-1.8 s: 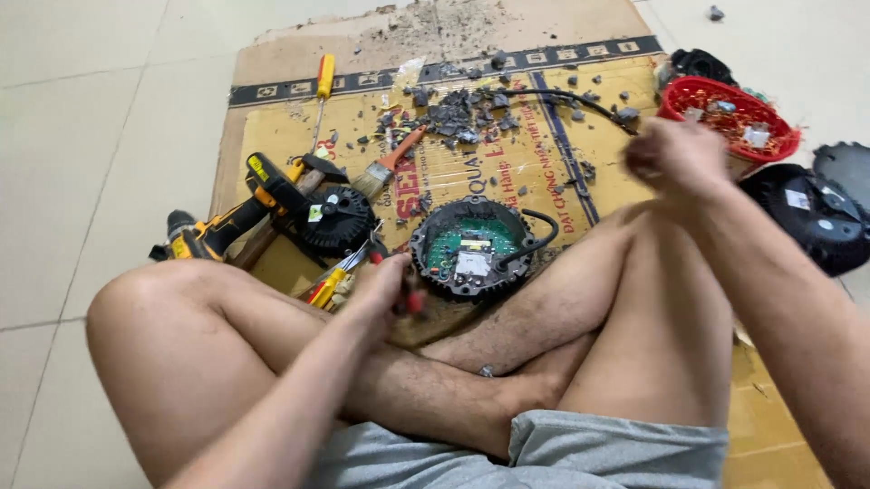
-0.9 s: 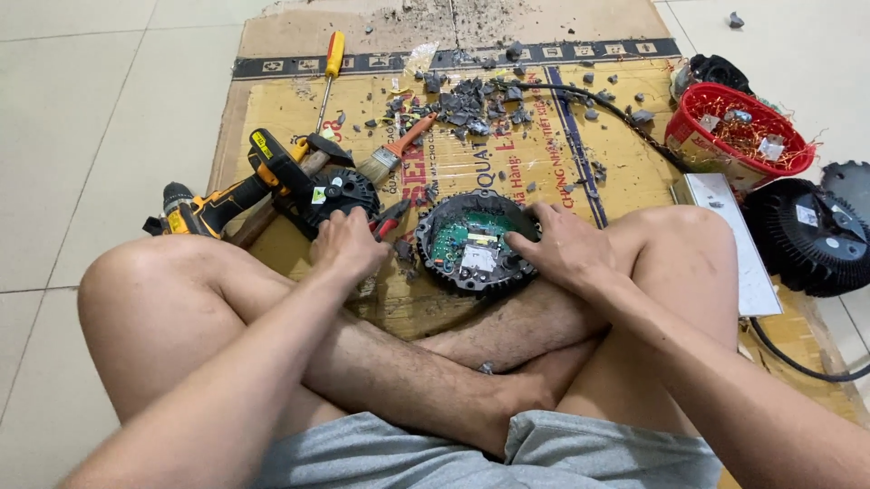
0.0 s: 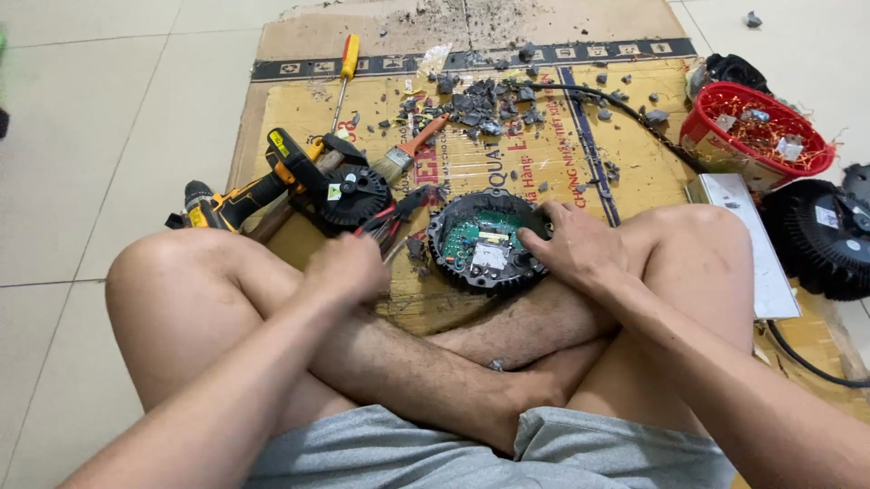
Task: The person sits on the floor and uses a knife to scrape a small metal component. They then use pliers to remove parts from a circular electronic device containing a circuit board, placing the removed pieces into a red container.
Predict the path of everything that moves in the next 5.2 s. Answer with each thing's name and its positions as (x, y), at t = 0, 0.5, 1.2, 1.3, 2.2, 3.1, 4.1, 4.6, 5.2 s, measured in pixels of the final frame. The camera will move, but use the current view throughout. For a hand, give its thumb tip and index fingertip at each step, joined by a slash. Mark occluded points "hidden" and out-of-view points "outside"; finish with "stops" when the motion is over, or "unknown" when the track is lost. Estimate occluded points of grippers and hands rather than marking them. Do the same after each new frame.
left hand: (387, 275)/(373, 276) (390, 238)/(385, 251) (445, 249)/(438, 245) (450, 245)/(446, 247) (452, 245)/(449, 244) (478, 262)/(460, 266) (493, 235)/(491, 244) (472, 251)/(468, 246) (476, 253)/(464, 252)
right hand: (519, 232)/(538, 216) (501, 248)/(544, 210) (477, 245)/(516, 191) (479, 256)/(520, 199) (472, 263)/(517, 200) (476, 264)/(516, 200) (495, 243)/(519, 196) (478, 260)/(518, 199) (479, 258)/(519, 200)

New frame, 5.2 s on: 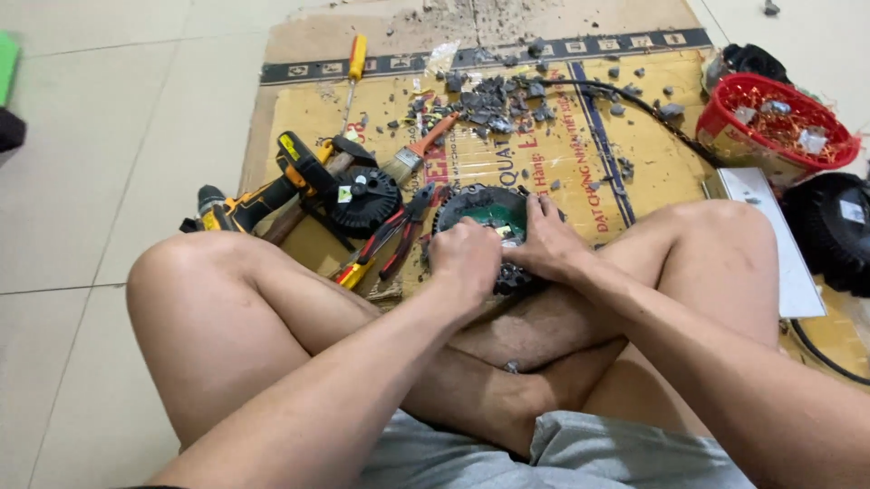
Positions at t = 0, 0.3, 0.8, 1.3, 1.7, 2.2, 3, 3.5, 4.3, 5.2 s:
left hand: (488, 250)/(477, 249) (464, 208)/(467, 199) (423, 235)/(425, 231) (436, 255)/(429, 247) (438, 257)/(428, 251) (441, 256)/(431, 250) (418, 251)/(418, 250) (432, 287)/(431, 288) (395, 246)/(386, 235) (443, 254)/(432, 253)
right hand: (492, 255)/(532, 196) (484, 254)/(533, 195) (474, 246)/(483, 225) (476, 231)/(485, 213) (480, 215)/(484, 213) (520, 202)/(529, 185) (487, 225)/(488, 217) (493, 234)/(494, 228) (485, 234)/(487, 224) (524, 246)/(557, 237)

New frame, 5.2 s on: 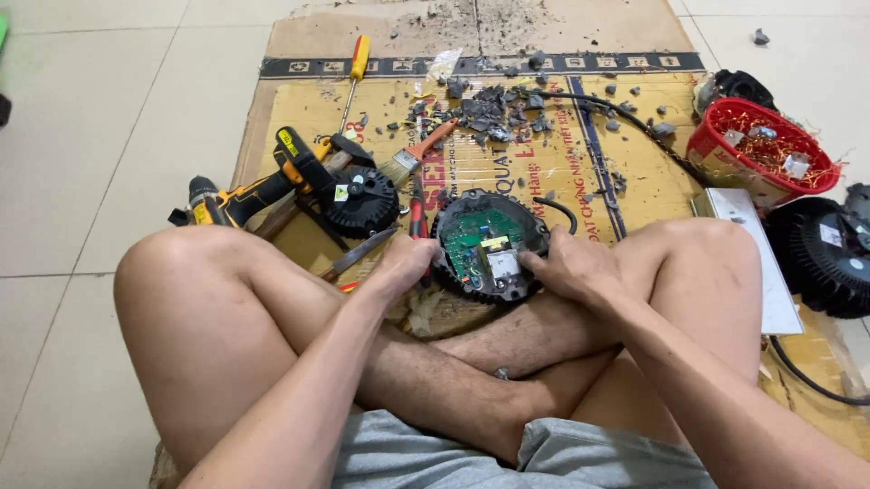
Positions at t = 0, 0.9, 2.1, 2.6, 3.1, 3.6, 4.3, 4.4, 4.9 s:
red and black pliers: (417, 220) (436, 239) (448, 239) (452, 254) (451, 269) (482, 205) (455, 257) (443, 251) (437, 256)
left hand: (441, 261)/(429, 260) (407, 256)/(412, 216) (430, 238)/(407, 224) (430, 266)/(416, 248) (454, 252)/(469, 270) (491, 214)/(503, 227) (470, 269)/(466, 275) (456, 258)/(453, 264) (451, 259)/(451, 267)
right hand: (522, 257)/(553, 250) (527, 246)/(547, 228) (519, 223)/(575, 211) (524, 213)/(523, 232) (525, 216)/(520, 242) (549, 196)/(568, 202) (588, 184)/(581, 194) (625, 166)/(630, 172) (695, 159)/(722, 147)

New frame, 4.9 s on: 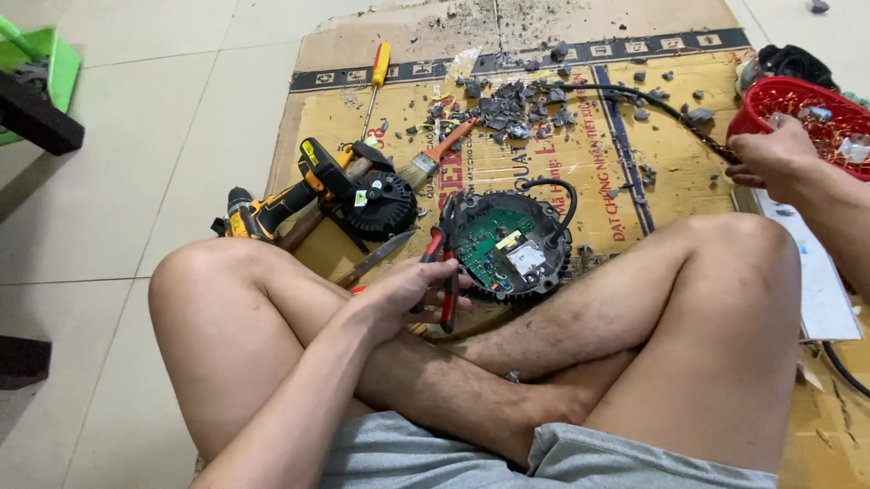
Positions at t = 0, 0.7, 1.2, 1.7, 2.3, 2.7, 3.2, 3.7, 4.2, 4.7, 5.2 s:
red and black pliers: (443, 258) (456, 236) (460, 241) (450, 236) (431, 253) (400, 215) (419, 238) (398, 247) stops
red container of copper scraps: (812, 125) (807, 127) (807, 127) (815, 127) (686, 160) stops
yellow and red handled screwdriver: (357, 289) (357, 289) (357, 289) (357, 289) (357, 289) (357, 289) (357, 289) (426, 278) (413, 213) (453, 251) (444, 249)
left hand: (456, 261)/(458, 268) (456, 258)/(458, 267) (454, 257)/(457, 265) (457, 257)/(456, 263) (458, 261)/(457, 270) (427, 245)/(405, 233) (415, 272)/(405, 246) (416, 289)/(417, 290) (437, 230)/(440, 235) (452, 257)/(460, 260) (436, 262)/(455, 261)
right hand: (729, 145)/(761, 131) (693, 196)/(688, 195) (714, 164)/(723, 178) (747, 154)/(755, 153) (681, 177)/(713, 196) (564, 223)/(586, 203) (527, 250)/(568, 195) (519, 236)/(573, 196) (523, 248)/(575, 193) (525, 244)/(562, 193) (510, 243)/(534, 223)

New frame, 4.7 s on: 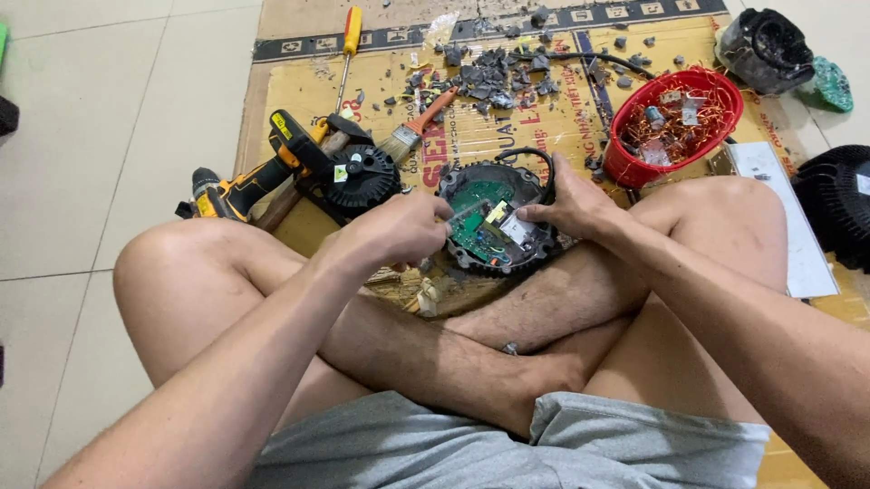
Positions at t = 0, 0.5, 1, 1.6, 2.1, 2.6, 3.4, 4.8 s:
round black housing with green circuit board: (495, 219) (490, 217) (521, 207) (513, 207) stops
yellow and red handled screwdriver: (454, 217) (440, 217) (346, 239) stops
thin metal pick tool: hidden hidden (466, 262) (487, 211) (494, 206) hidden hidden hidden
left hand: (444, 229)/(451, 233) (428, 234)/(446, 233) (431, 277)/(418, 250) (475, 228)/(481, 228) (482, 218)/(488, 219) (524, 204)/(512, 209) (527, 212)/(520, 210) (504, 240)/(499, 226)
right hand: (516, 214)/(551, 161) (499, 214)/(522, 193) (530, 196)/(562, 166) (510, 203)/(540, 163) (513, 200)/(538, 162) (518, 197)/(545, 163) (529, 191)/(558, 165) (521, 193)/(559, 171)

